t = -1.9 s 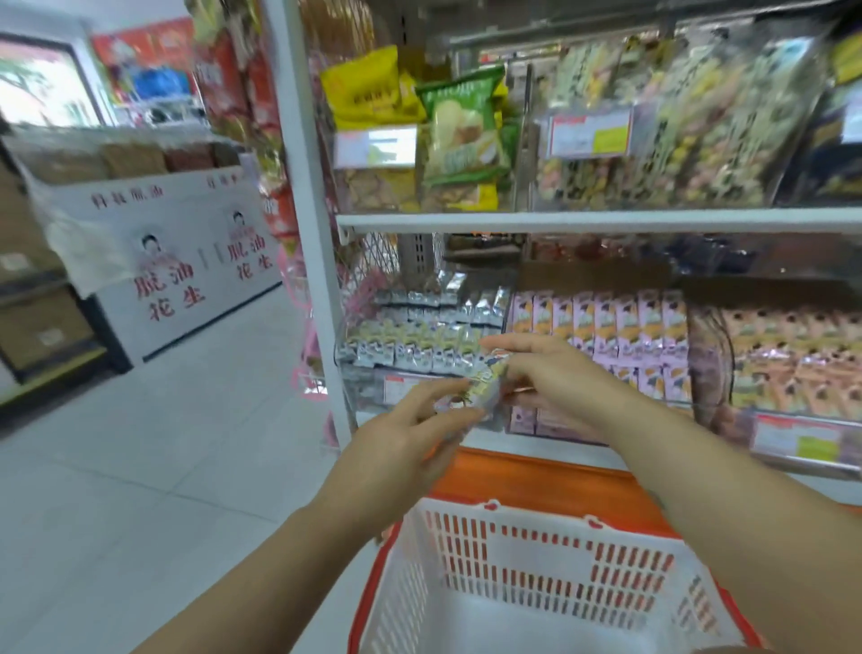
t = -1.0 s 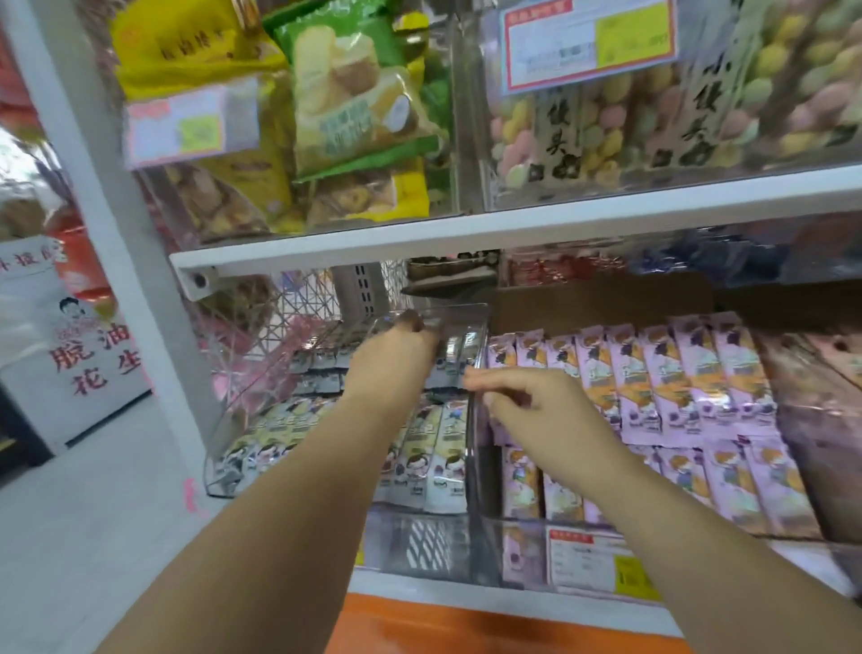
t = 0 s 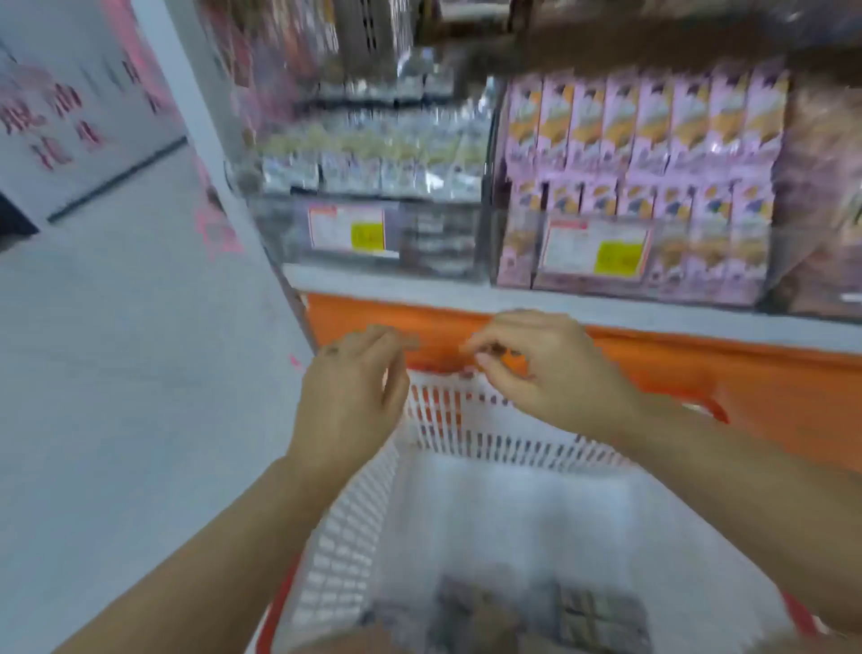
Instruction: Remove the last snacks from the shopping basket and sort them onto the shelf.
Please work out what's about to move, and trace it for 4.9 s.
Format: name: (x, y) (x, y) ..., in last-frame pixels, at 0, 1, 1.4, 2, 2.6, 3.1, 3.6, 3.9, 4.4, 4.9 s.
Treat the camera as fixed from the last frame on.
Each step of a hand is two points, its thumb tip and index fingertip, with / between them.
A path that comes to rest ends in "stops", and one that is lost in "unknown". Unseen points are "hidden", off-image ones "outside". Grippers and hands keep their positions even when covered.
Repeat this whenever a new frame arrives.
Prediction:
silver and green snack packet: hidden (577, 601) (541, 517) (497, 299) (449, 55) (470, 53) hidden hidden hidden hidden
left hand: (398, 361)/(417, 349) (446, 595)/(458, 588) (462, 481)/(480, 461) (452, 421)/(499, 332) (423, 101)/(446, 32) (447, 79)/(469, 48) (467, 82)/(481, 30) (419, 188)/(447, 164) (429, 510)/(445, 493) (436, 615)/(442, 613)
right hand: (479, 352)/(464, 354) (600, 594)/(583, 574) (531, 501)/(524, 486) (482, 237)/(468, 262) (494, 114)/(470, 107) (490, 112)/(470, 95) (494, 119)/(478, 84) (457, 154)/(436, 154) (508, 550)/(498, 537) (520, 614)/(504, 600)

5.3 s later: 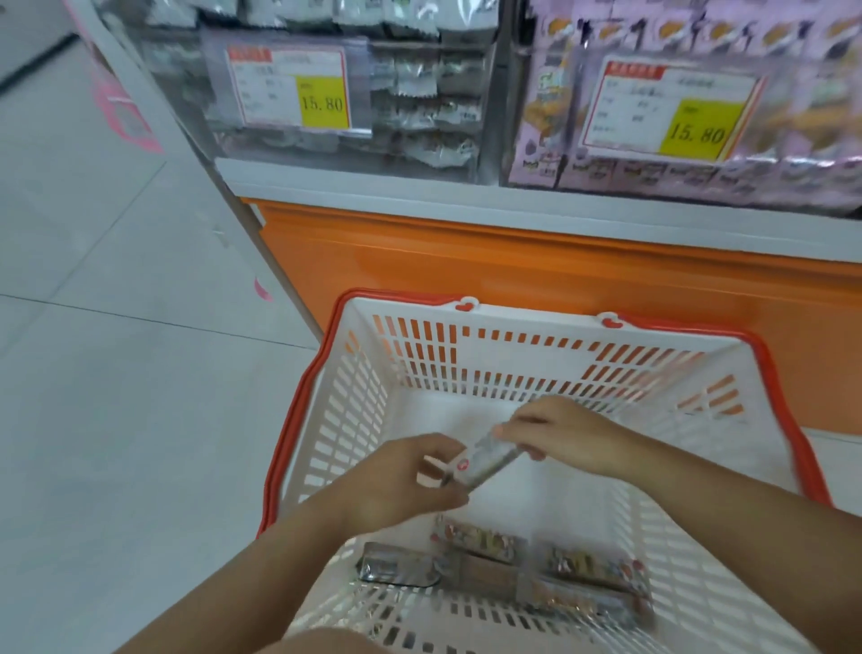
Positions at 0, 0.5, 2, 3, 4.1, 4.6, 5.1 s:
silver and green snack packet: (482, 461) (469, 288) outside outside outside hidden hidden
left hand: (469, 493)/(477, 462) (428, 371)/(442, 331) outside outside outside (416, 52)/(453, 38) (432, 505)/(444, 487)
right hand: (488, 426)/(521, 454) (475, 235)/(462, 222) outside outside outside (504, 125)/(475, 129) (541, 525)/(529, 502)

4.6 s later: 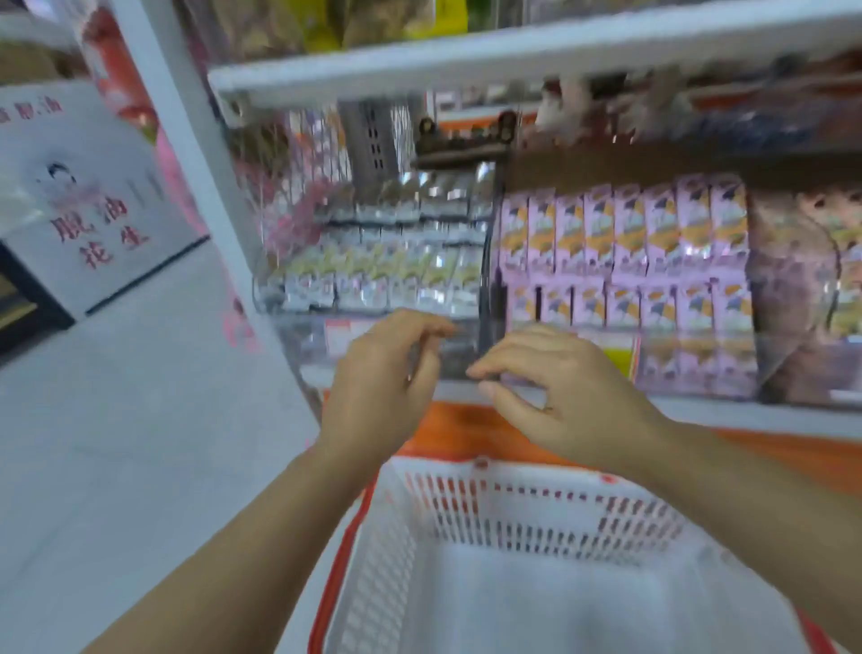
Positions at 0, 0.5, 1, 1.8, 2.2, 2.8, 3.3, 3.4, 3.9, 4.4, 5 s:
silver and green snack packet: hidden outside outside outside (481, 518) (437, 231) (468, 253) stops
silver and green snack packet: hidden outside outside outside hidden hidden hidden hidden hidden outside (544, 649)
left hand: (433, 337)/(453, 325) outside outside outside/(478, 617) (464, 553)/(485, 478) (441, 246)/(422, 222) (464, 248)/(465, 234) (463, 248)/(466, 228) (417, 505)/(434, 492) outside (479, 618)/(481, 621)
right hand: (482, 378)/(468, 373) outside outside outside (458, 483)/(481, 489) (511, 327)/(501, 286) (508, 329)/(489, 301) (503, 321)/(486, 300) (510, 470)/(500, 473) outside (558, 648)/(531, 623)

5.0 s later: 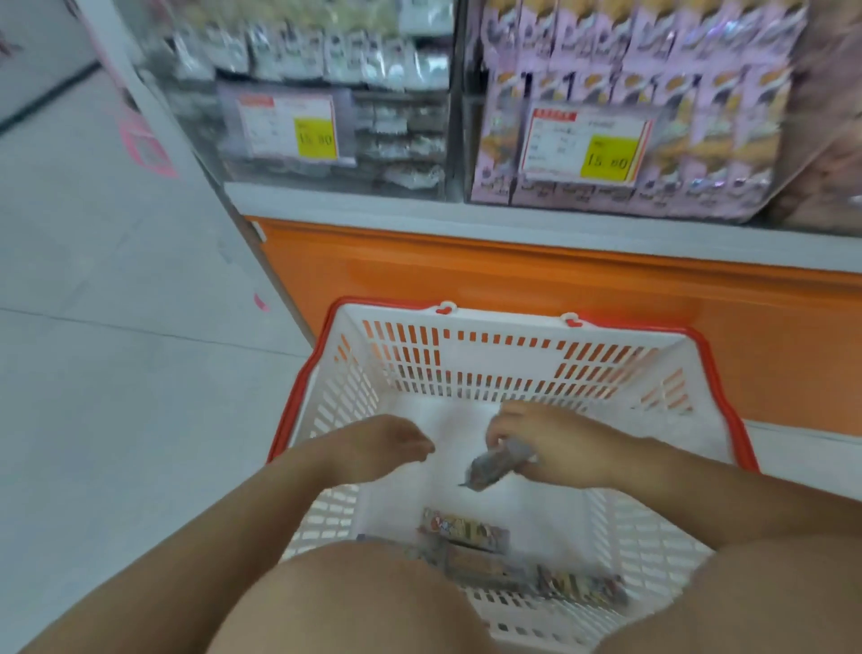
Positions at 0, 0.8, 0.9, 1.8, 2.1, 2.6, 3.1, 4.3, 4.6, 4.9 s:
silver and green snack packet: (497, 463) (286, 107) (240, 61) outside outside outside stops
silver and green snack packet: (582, 587) (582, 587) (582, 587) (582, 587) (582, 587) (582, 587) (582, 587) (403, 142) outside outside
left hand: (436, 441)/(438, 445) (181, 195)/(145, 87) (118, 137)/(67, 21) outside outside (346, 154)/(376, 132) (407, 491)/(426, 480) (339, 192)/(375, 255) outside/(246, 56) outside/(228, 24)
right hand: (509, 463)/(486, 445) (322, 127)/outside (241, 93)/outside (462, 130)/(477, 31) (457, 114)/(459, 30) (448, 147)/(421, 120) (512, 515)/(507, 499) (390, 142)/(439, 105) (178, 13)/outside (427, 113)/(468, 22)

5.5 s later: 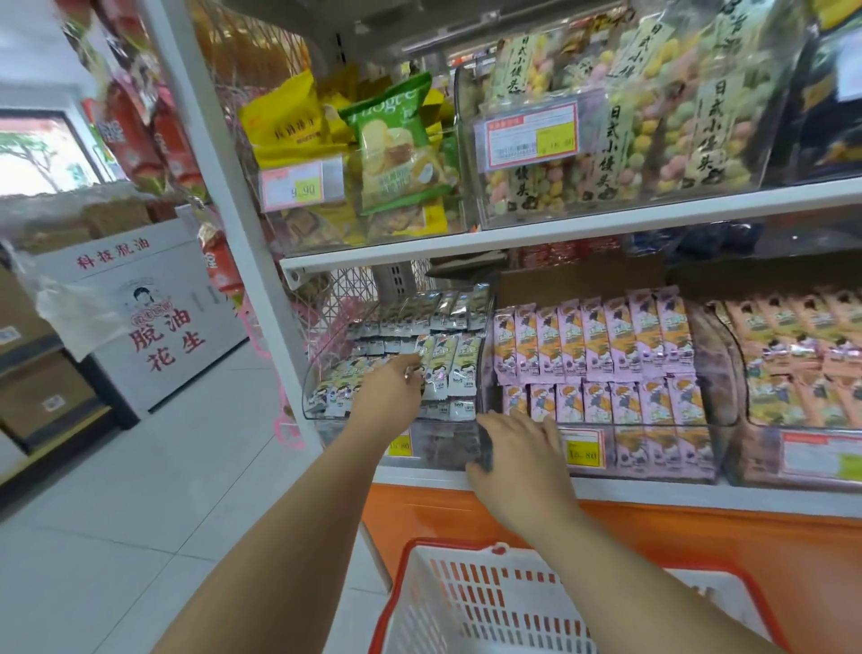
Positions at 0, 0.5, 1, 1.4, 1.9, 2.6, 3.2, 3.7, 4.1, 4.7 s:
silver and green snack packet: outside outside outside outside outside (438, 553) (369, 411) (400, 347) (408, 350) (389, 368)
left hand: (414, 367)/(417, 350) (404, 390)/(421, 367) outside/(475, 649) outside outside (422, 556)/(436, 566) (372, 426)/(354, 397) (401, 351)/(401, 337) (420, 360)/(426, 345) (400, 496)/(416, 477)
right hand: (464, 443)/(471, 395) (422, 466)/(410, 424) outside outside outside (447, 588)/(463, 572) (451, 425)/(451, 403) (484, 430)/(479, 400) (483, 430)/(479, 396) (461, 526)/(450, 519)

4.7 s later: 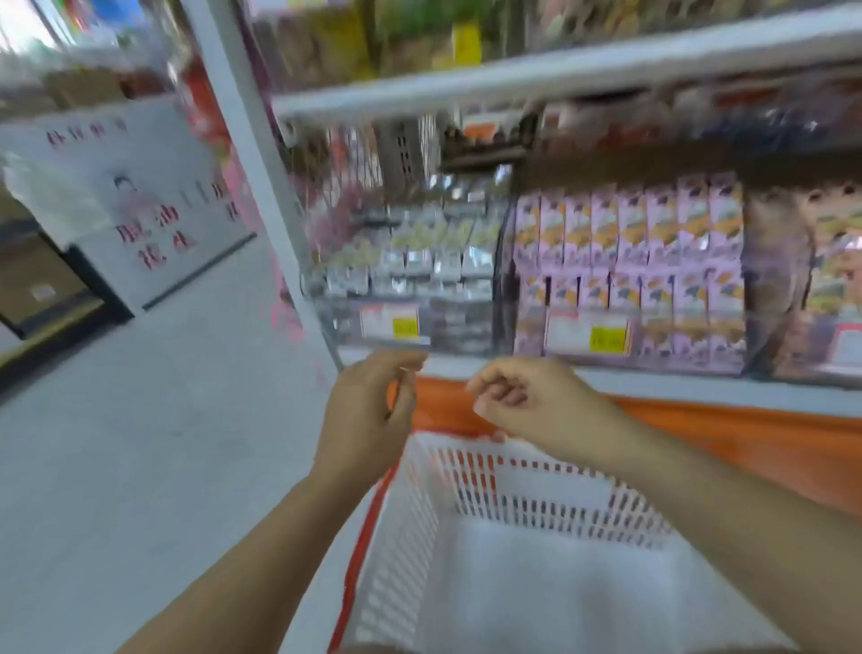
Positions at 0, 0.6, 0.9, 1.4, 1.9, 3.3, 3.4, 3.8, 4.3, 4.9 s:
silver and green snack packet: hidden outside outside (530, 543) (417, 469) (336, 222) (350, 215) (378, 234) (359, 241) hidden
left hand: (407, 370)/(425, 355) outside outside (449, 546)/(464, 528) (393, 513)/(429, 443) (338, 242)/(332, 228) (349, 234)/(337, 220) (363, 242)/(370, 231) (346, 401)/(360, 379) (390, 528)/(401, 497)
right hand: (472, 402)/(462, 394) outside outside (550, 541)/(525, 519) (465, 411)/(413, 417) (472, 295)/(474, 249) (475, 308)/(491, 257) (473, 311)/(493, 259) (424, 370)/(407, 361) outside/(477, 645)

